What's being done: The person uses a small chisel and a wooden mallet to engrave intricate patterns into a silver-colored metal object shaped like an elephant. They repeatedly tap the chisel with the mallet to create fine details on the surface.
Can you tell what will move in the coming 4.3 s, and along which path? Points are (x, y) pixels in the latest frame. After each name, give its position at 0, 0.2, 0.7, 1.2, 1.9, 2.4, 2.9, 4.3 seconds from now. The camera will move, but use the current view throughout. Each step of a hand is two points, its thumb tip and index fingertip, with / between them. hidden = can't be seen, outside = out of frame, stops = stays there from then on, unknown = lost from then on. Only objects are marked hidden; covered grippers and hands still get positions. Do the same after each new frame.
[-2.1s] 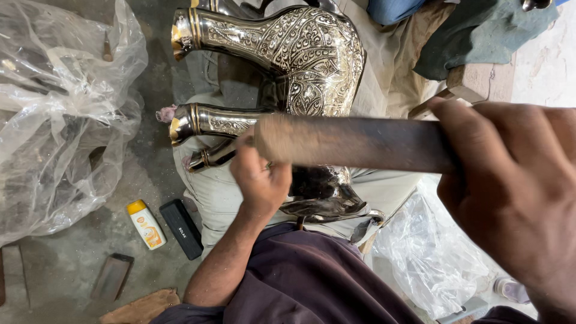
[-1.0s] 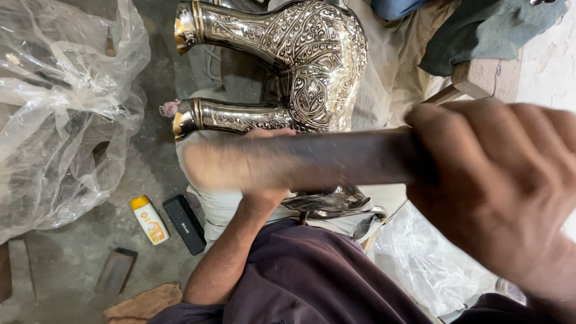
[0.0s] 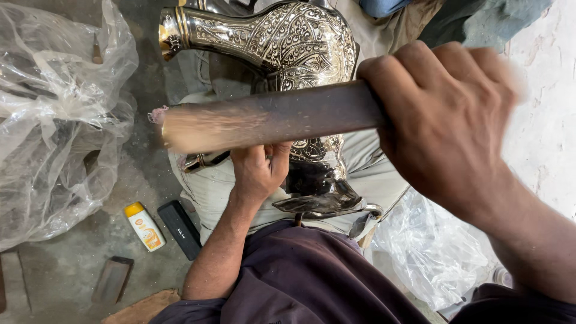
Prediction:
flat wooden mallet stick: (337, 108) (356, 107) (319, 118) (360, 114) (296, 131) (367, 126) (360, 109) (423, 117)
small metal chisel: hidden hidden hidden hidden hidden (263, 130) (287, 122) (220, 180)
left hand: (290, 135)/(279, 129) (287, 136)/(280, 128) (286, 138)/(279, 136) (289, 135)/(280, 127) (288, 138)/(286, 137) (279, 134)/(268, 129) (300, 130)/(292, 115) (233, 180)/(222, 170)
right hand: (367, 84)/(379, 77) (368, 89)/(384, 86) (381, 96)/(380, 93) (377, 94)/(394, 97) (372, 99)/(369, 98) (418, 148)/(424, 111) (409, 149)/(413, 90) (402, 147)/(414, 136)

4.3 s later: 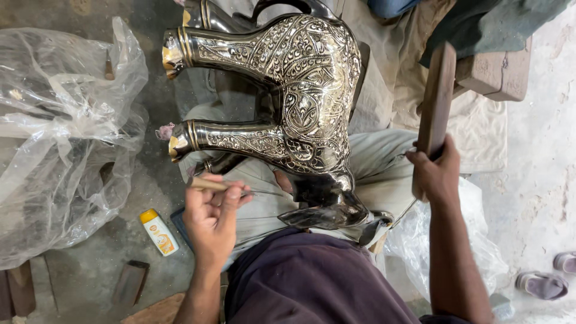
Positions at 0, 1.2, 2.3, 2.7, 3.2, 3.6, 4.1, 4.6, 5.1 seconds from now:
flat wooden mallet stick: (434, 121) (442, 134) (435, 139) (426, 127) (403, 131) (398, 134) (396, 132) (394, 130) (389, 122)
small metal chisel: (220, 187) (265, 187) (286, 140) (288, 137) hidden hidden hidden hidden hidden
left hand: (234, 188)/(223, 177) (274, 194)/(264, 176) (304, 142)/(291, 128) (304, 143)/(295, 127) (298, 147)/(291, 131) (299, 150)/(293, 134) (297, 146)/(290, 133) stops
right hand: (410, 153)/(423, 141) (416, 156)/(423, 145) (410, 158)/(418, 154) (446, 131)/(462, 96) (445, 132)/(440, 100) (438, 130)/(433, 95) (446, 127)/(429, 82) (454, 144)/(434, 103) (452, 132)/(432, 86)

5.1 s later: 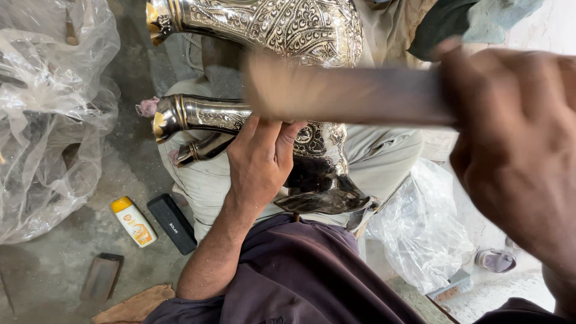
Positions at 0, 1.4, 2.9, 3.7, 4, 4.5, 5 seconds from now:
flat wooden mallet stick: (405, 96) (446, 50) (393, 79) (390, 85) (405, 101) (388, 97) (369, 114)
small metal chisel: hidden (290, 111) (281, 116) (278, 120) (271, 127) (260, 140) hidden
left hand: (297, 125)/(291, 108) (302, 121)/(287, 107) (296, 121)/(283, 115) (295, 125)/(282, 116) (297, 132)/(281, 130) (284, 134)/(266, 129) (283, 136)/(276, 145)
right hand: (469, 106)/(458, 55) (457, 89)/(466, 45) (457, 97)/(459, 35) (447, 91)/(435, 38) (450, 91)/(416, 47) (438, 114)/(438, 69) (406, 105)/(370, 74)

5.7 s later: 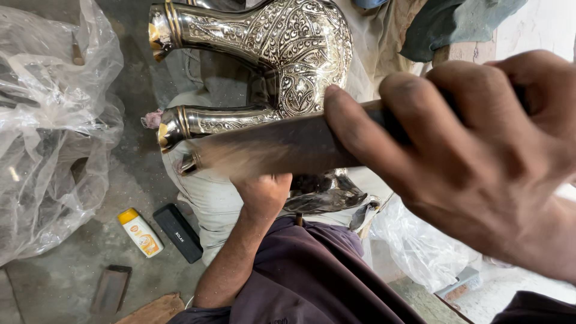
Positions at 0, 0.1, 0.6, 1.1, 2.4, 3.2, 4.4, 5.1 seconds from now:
flat wooden mallet stick: (369, 131) (333, 144) (353, 138) (370, 126) (419, 93) (417, 117) (468, 93) (432, 89)
small metal chisel: hidden hidden hidden hidden (292, 118) hidden (325, 106) (324, 112)
left hand: (285, 155)/(281, 145) (283, 151)/(274, 138) (286, 151)/(279, 142) (284, 145)/(279, 141) (302, 129)/(296, 111) (278, 144)/(263, 143) (322, 128)/(328, 100) (317, 129)/(325, 100)
right hand: (366, 125)/(338, 90) (375, 125)/(351, 88) (366, 118)/(340, 94) (364, 124)/(337, 94) (435, 119)/(440, 81) (382, 116)/(380, 91) (425, 126)/(433, 111) (414, 122)/(423, 108)

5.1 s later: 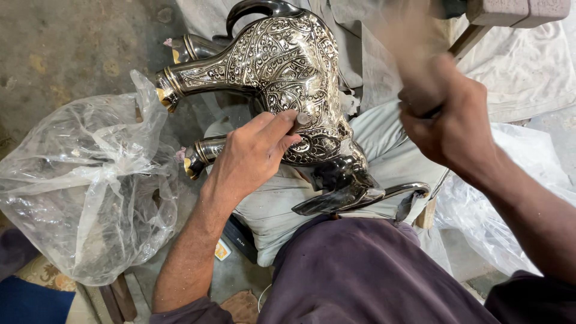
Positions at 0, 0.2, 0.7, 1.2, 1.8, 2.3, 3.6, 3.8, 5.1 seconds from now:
flat wooden mallet stick: (419, 63) (441, 59) (417, 103) (411, 104) (449, 94) (398, 122) (463, 81) (439, 89) (406, 134)
small metal chisel: (300, 121) (301, 119) (296, 125) (303, 125) (311, 125) (310, 128) (311, 116) (313, 119) (317, 131)
left hand: (298, 137)/(296, 111) (299, 138)/(297, 112) (302, 138)/(299, 115) (301, 141)/(302, 120) (297, 141)/(309, 115) (297, 138)/(306, 121) (288, 129)/(309, 107) (288, 131)/(307, 113) (285, 136)/(315, 119)
right hand: (408, 103)/(416, 85) (401, 108)/(406, 93) (416, 90)/(420, 83) (430, 101)/(414, 88) (395, 127)/(402, 121) (412, 125)/(419, 113) (412, 104)/(427, 87) (408, 95)/(417, 84) (412, 121)/(414, 116)

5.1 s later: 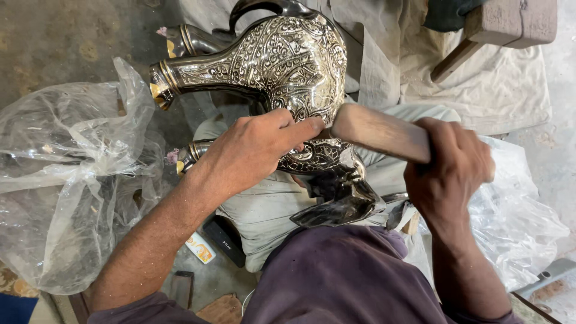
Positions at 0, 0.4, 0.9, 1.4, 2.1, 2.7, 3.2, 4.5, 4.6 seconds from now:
flat wooden mallet stick: (409, 142) (407, 131) (405, 122) (408, 143) (416, 135) (398, 117) (400, 110) (396, 106) (400, 104)
small metal chisel: (321, 134) (313, 128) (315, 129) (273, 112) hidden hidden hidden (306, 127) (317, 127)
left hand: (288, 137)/(320, 122) (298, 139)/(315, 115) (304, 143)/(315, 119) (291, 127)/(277, 109) (296, 143)/(290, 134) (299, 145)/(294, 139) (307, 143)/(301, 135) (314, 144)/(307, 122) (322, 147)/(320, 122)
right hand: (415, 130)/(420, 125) (417, 133)/(422, 119) (416, 132)/(411, 111) (405, 152)/(409, 128) (390, 118)/(376, 93) (393, 99)/(376, 86) (396, 95)/(394, 82) (424, 110)/(415, 93) (418, 105)/(413, 89)

